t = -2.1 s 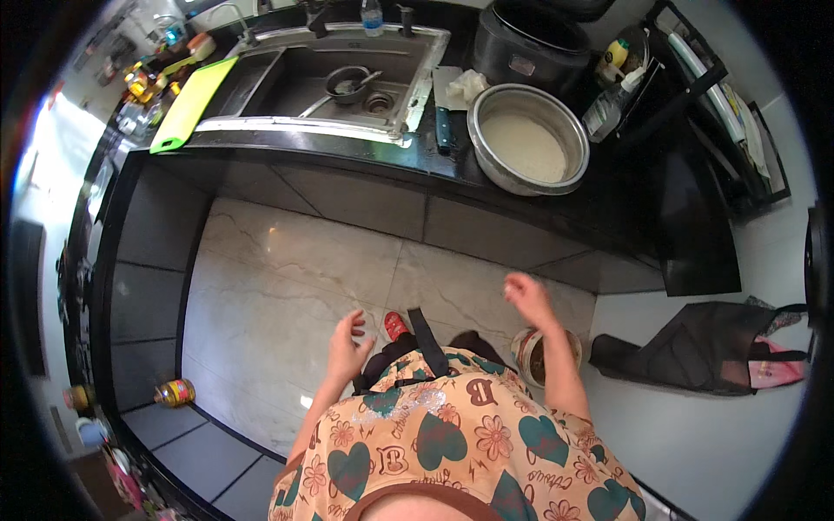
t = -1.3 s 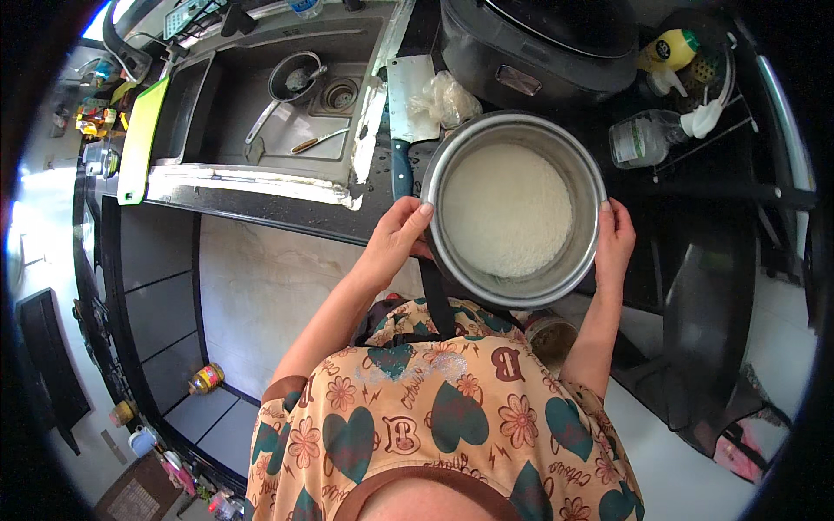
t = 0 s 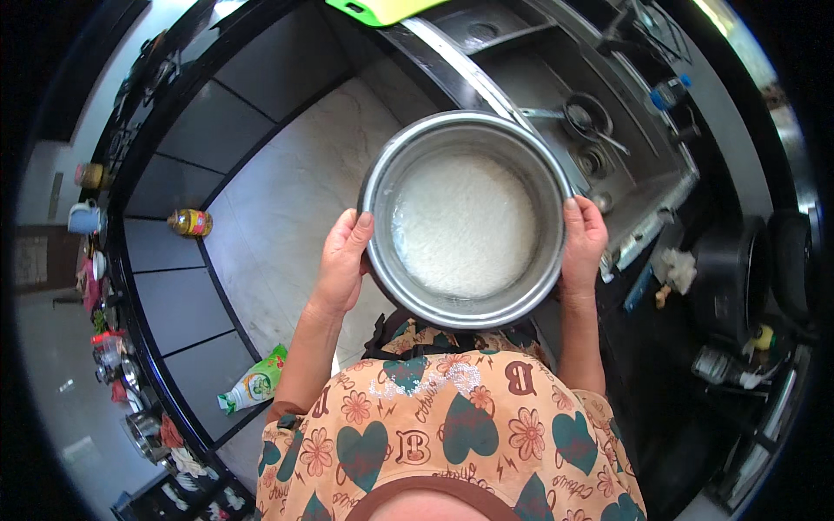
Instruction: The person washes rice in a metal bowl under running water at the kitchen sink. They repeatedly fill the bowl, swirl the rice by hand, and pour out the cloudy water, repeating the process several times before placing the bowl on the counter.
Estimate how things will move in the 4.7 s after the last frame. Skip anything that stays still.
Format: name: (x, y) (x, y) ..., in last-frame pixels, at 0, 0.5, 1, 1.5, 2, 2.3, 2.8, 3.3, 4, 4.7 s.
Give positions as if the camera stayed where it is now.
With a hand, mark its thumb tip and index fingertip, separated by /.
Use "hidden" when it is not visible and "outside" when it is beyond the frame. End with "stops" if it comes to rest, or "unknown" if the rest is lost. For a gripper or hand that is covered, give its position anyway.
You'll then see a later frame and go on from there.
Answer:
metal bowl of rice: (467, 220) (509, 214) (482, 209) (386, 210) (453, 214) (488, 212) (497, 174) (578, 160) (422, 184) (183, 330)
left hand: (368, 211)/(378, 220) (415, 204)/(420, 216) (398, 208)/(394, 205) (306, 214)/(308, 213) (393, 212)/(388, 209) (445, 219)/(435, 204) (452, 181)/(442, 164) (599, 170)/(590, 151) (279, 217)/(267, 193) (129, 367)/(124, 356)
right hand: (571, 201)/(566, 198) (616, 193)/(608, 189) (592, 198)/(584, 194) (465, 190)/(467, 188) (539, 208)/(536, 205) (577, 202)/(564, 199) (597, 172)/(582, 161) (660, 179)/(652, 170) (548, 190)/(541, 190) (196, 337)/(202, 329)

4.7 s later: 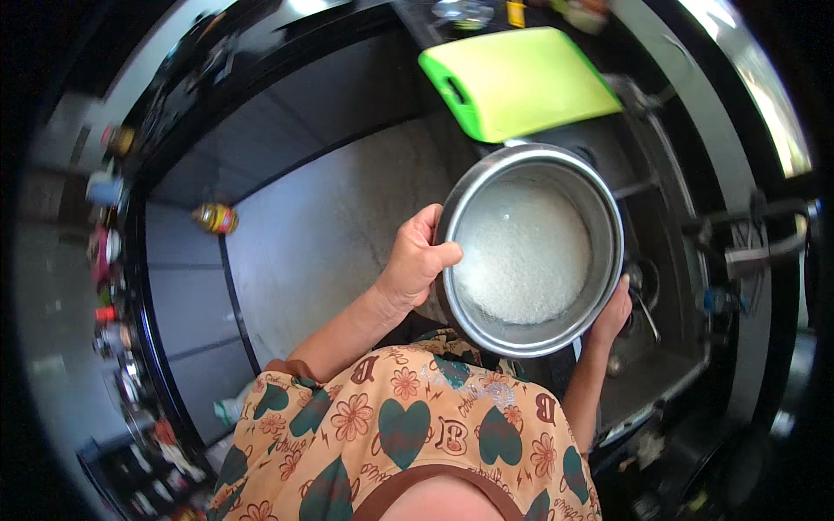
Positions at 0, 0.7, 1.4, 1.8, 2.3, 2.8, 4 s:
metal bowl of rice: (530, 250) (148, 256) (124, 215) (101, 221) (83, 199) (85, 184) (91, 170)
left hand: (459, 250)/(458, 229) (130, 264)/(133, 260) (107, 239)/(107, 240) (91, 243)/(89, 244) (71, 219)/(70, 220) (74, 196)/(71, 198) (81, 179)/(79, 180)
right hand: (627, 275)/(602, 268) (164, 241)/(179, 247) (146, 165)/(154, 176) (116, 181)/(121, 189) (130, 163)/(128, 159) (143, 147)/(138, 148) (135, 138)/(133, 137)

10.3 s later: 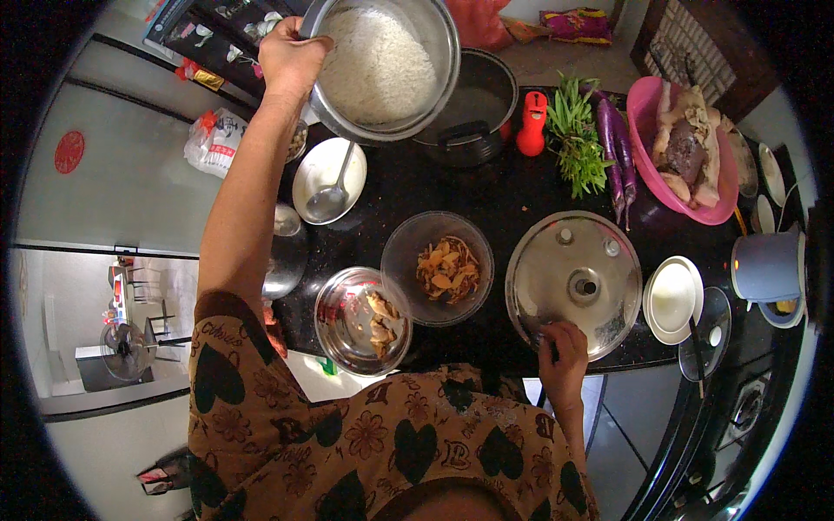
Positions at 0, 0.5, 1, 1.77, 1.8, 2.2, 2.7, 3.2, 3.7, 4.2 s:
metal bowl of rice: (379, 63) (379, 54) (316, 76) (380, 227) (381, 230) (426, 294) (436, 329) (393, 306) (393, 301) (380, 305)
left hand: (327, 40)/(319, 31) (326, 36)/(320, 27) (244, 95)/(246, 94) (330, 238)/(327, 223) (335, 240)/(332, 226) (371, 295)/(374, 282) (390, 326)/(387, 313) (332, 331)/(330, 309) (339, 325)/(335, 304) (333, 321)/(328, 302)
right hand: (550, 341)/(549, 331) (547, 343)/(548, 329) (541, 344)/(543, 333) (488, 277)/(471, 283) (481, 276)/(467, 283) (488, 325)/(478, 324) (495, 365)/(483, 370) (505, 317)/(504, 307) (494, 186)/(518, 163) (495, 244)/(506, 221)

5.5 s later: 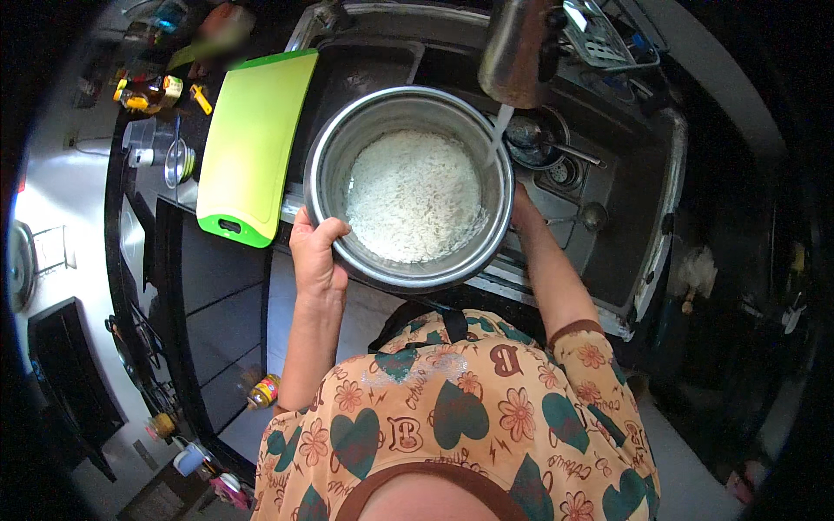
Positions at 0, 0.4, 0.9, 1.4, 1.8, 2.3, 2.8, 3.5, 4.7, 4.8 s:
metal bowl of rice: (409, 189) (438, 180) (421, 173) (399, 181) (352, 209) (387, 226) (376, 231) (387, 230) (401, 230) (405, 231)
small dark saucepan with a metal spoon: (536, 137) (577, 151) (589, 155) (690, 215) (685, 245) (589, 296) stops
left hand: (343, 225)/(330, 196) (366, 217)/(354, 186) (360, 213)/(350, 189) (345, 225)/(331, 209) (302, 241)/(291, 224) (339, 253)/(332, 232) (335, 249)/(330, 235) (349, 244)/(342, 238) (358, 242)/(356, 225) (361, 244)/(360, 225)
right hand: (487, 174)/(480, 177) (561, 202)/(567, 208) (603, 230)/(612, 228) (672, 274)/(674, 278) (666, 287)/(670, 293) (389, 230)/(386, 226) (377, 270)/(380, 257) (396, 267)/(408, 256) (383, 229)/(377, 209) (407, 231)/(409, 202)

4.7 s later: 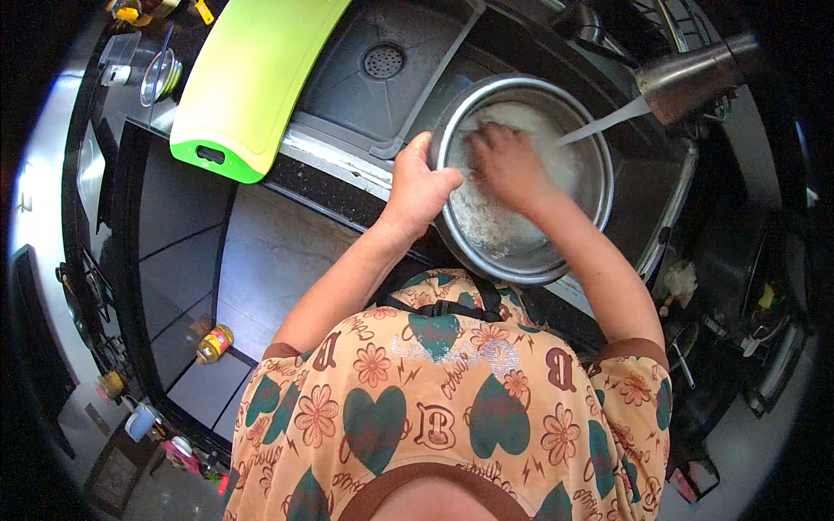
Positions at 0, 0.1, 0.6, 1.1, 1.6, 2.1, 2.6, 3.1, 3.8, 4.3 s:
metal bowl of rice: (521, 180) (526, 183) (517, 179) (526, 178) (536, 175) (532, 169) (539, 172) (540, 174) (541, 180) (547, 180)
left hand: (456, 175)/(458, 150) (460, 179)/(462, 153) (452, 173)/(449, 158) (463, 170)/(460, 155) (466, 173)/(471, 147) (463, 165)/(464, 143) (470, 170)/(472, 145) (474, 167)/(473, 150) (473, 175)/(476, 149) (483, 174)/(482, 157)
right hand: (480, 166)/(479, 137) (508, 178)/(519, 144) (460, 211)/(462, 207) (519, 228)/(531, 210) (496, 154)/(502, 131) (481, 215)/(488, 206) (525, 198)/(541, 164) (480, 182)/(476, 168) (490, 215)/(489, 204) (527, 204)/(545, 165)

